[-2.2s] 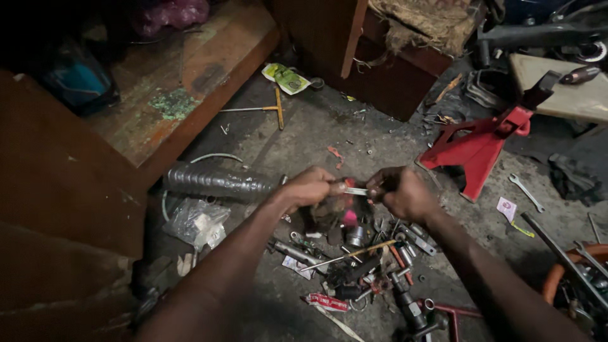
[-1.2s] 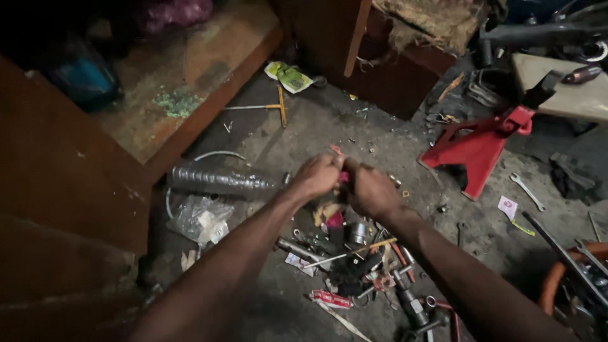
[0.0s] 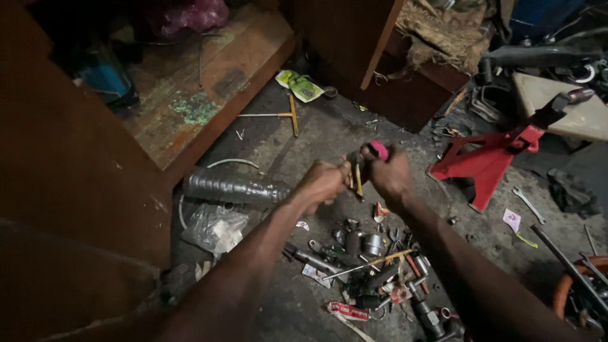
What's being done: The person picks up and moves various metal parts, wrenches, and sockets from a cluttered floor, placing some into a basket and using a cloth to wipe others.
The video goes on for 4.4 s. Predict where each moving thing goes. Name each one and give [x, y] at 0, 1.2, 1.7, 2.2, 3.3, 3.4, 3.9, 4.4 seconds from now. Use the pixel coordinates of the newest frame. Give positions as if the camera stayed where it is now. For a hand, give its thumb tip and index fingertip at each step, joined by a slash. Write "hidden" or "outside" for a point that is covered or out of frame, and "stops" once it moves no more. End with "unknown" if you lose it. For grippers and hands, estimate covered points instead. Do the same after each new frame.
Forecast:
red and green rag: [366, 163] [344, 188] [338, 186] [325, 170] [360, 191] [361, 188] [373, 180] [356, 183]
small dark wrench: [485, 254] [485, 254] [485, 254] [485, 254] [494, 254] [499, 251] outside hidden
left hand: [347, 165]/[348, 184] [346, 170]/[342, 178] [334, 171]/[330, 178] [310, 161]/[321, 165] [356, 175]/[364, 179] [356, 173]/[365, 177] [366, 161]/[375, 165] [348, 163]/[361, 164]
right hand: [365, 149]/[365, 153] [361, 174]/[351, 171] [441, 225]/[439, 227] [470, 254]/[473, 258] [465, 266]/[481, 272] [464, 263]/[479, 268] [577, 257]/[599, 260] [555, 266]/[573, 263]

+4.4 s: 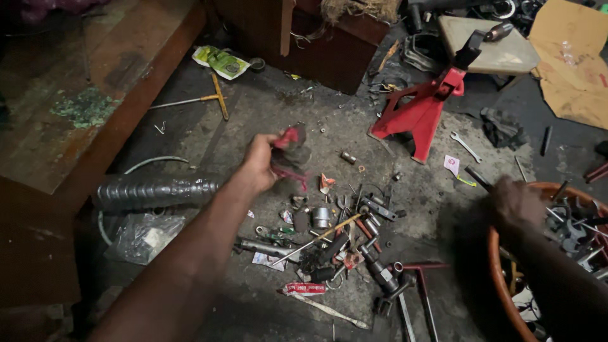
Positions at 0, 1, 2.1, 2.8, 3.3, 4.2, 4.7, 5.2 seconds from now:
red and green rag: [290, 157] [279, 162] [261, 179] [263, 175] [296, 184] [296, 194] [288, 183] [285, 177]
orange-handled pliers: [357, 222] [357, 222] hidden [339, 145] [314, 167] [314, 136] [299, 138] [333, 142]
left hand: [278, 137]/[291, 136] [250, 145]/[270, 144] [247, 167]/[264, 164] [247, 153]/[263, 150] [304, 180]/[313, 183] [304, 181]/[306, 177] [280, 150]/[292, 164] [283, 154]/[297, 161]
right hand: [487, 203]/[501, 196] [374, 219]/[375, 210] [339, 205]/[352, 199] [359, 130]/[357, 126] [318, 144]/[317, 142] [329, 139]/[331, 154] [315, 145]/[310, 154] [338, 132]/[340, 145]

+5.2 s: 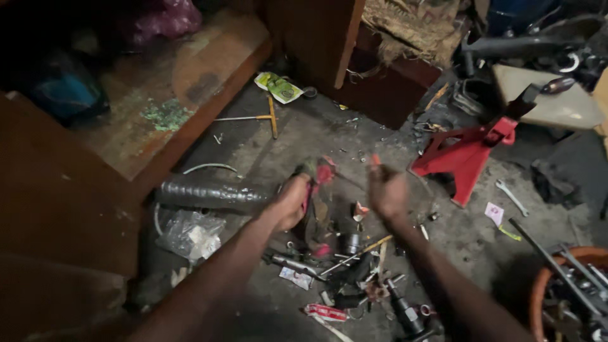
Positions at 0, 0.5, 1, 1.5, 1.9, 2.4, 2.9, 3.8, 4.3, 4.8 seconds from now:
red and green rag: [316, 199] [309, 198] [320, 183] [295, 209] [321, 179] [313, 175] [258, 195] [309, 186] [303, 191] [302, 197]
orange-handled pliers: [366, 173] [331, 172] [336, 167] [364, 166] [325, 167] [316, 191] [338, 186] [313, 181] [312, 187] [307, 187]
left hand: [317, 178]/[329, 186] [306, 186]/[312, 194] [325, 184]/[332, 189] [296, 185]/[302, 192] [325, 178]/[322, 174] [311, 174]/[308, 170] [257, 163]/[262, 168] [309, 167]/[316, 182] [308, 165]/[315, 171] [305, 166]/[298, 166]
right hand: [371, 164]/[372, 176] [345, 174]/[343, 180] [348, 174]/[339, 182] [383, 172]/[376, 182] [345, 174]/[343, 187] [334, 191]/[332, 206] [357, 187]/[359, 198] [335, 185]/[335, 187] [328, 178]/[326, 187] [324, 178]/[327, 187]

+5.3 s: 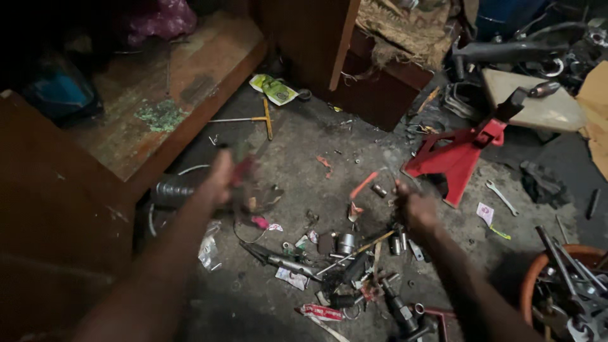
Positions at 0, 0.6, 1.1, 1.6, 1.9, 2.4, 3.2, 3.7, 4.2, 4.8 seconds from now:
red and green rag: [247, 188] [316, 185] [298, 184] [291, 176] [286, 183] [284, 185] [288, 184] [292, 185] [319, 182] [361, 192]
orange-handled pliers: [382, 178] [545, 241] [563, 277] stops
thin metal tool: hidden hidden hidden hidden hidden [400, 211] [390, 216] [402, 188] [395, 194] hidden
left hand: [234, 150]/[253, 155] [320, 154]/[333, 164] [301, 160]/[312, 166] [276, 153]/[292, 159] [272, 164]/[288, 169] [274, 167]/[291, 169] [278, 165]/[292, 170] [281, 167]/[296, 173] [310, 166]/[333, 170] [375, 186]/[386, 191]
right hand: [397, 183]/[392, 191] [503, 248]/[504, 250] [503, 241]/[512, 235] [399, 218]/[401, 208] [388, 219]/[398, 218] [393, 214]/[402, 212] [389, 221]/[393, 220] [407, 209]/[400, 196] [402, 199]/[396, 197] [414, 221]/[413, 200]

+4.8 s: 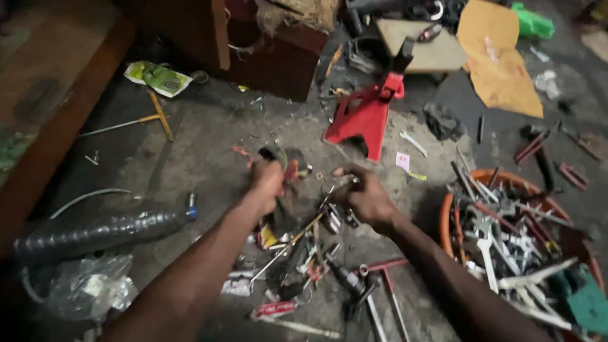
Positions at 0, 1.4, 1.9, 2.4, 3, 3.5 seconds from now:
red and green rag: [283, 181] [325, 189] [297, 238] [289, 195] [301, 208] [293, 225]
red T-handle socket wrench: [387, 276] [387, 276] [384, 265] [382, 257] [376, 225] [368, 215]
long silver ring spanner: [375, 318] [375, 318] [375, 318] [377, 295] [364, 262] [327, 271]
dark threaded puller tool: [346, 276] [346, 276] [349, 278] [341, 222] [338, 185] [338, 185]
long steel tubular tool: [217, 275] [217, 275] [217, 275] [229, 265] [243, 253] [222, 240]
left hand: [296, 170]/[308, 173] [329, 164]/[338, 169] [315, 304]/[344, 279] [311, 222]/[335, 210] [304, 290]/[323, 277] [295, 268]/[316, 261]
right hand: [341, 198]/[336, 176] [470, 189]/[481, 189] [386, 341]/[347, 302] [361, 256]/[336, 235] [409, 292]/[361, 267] [354, 237]/[337, 234]

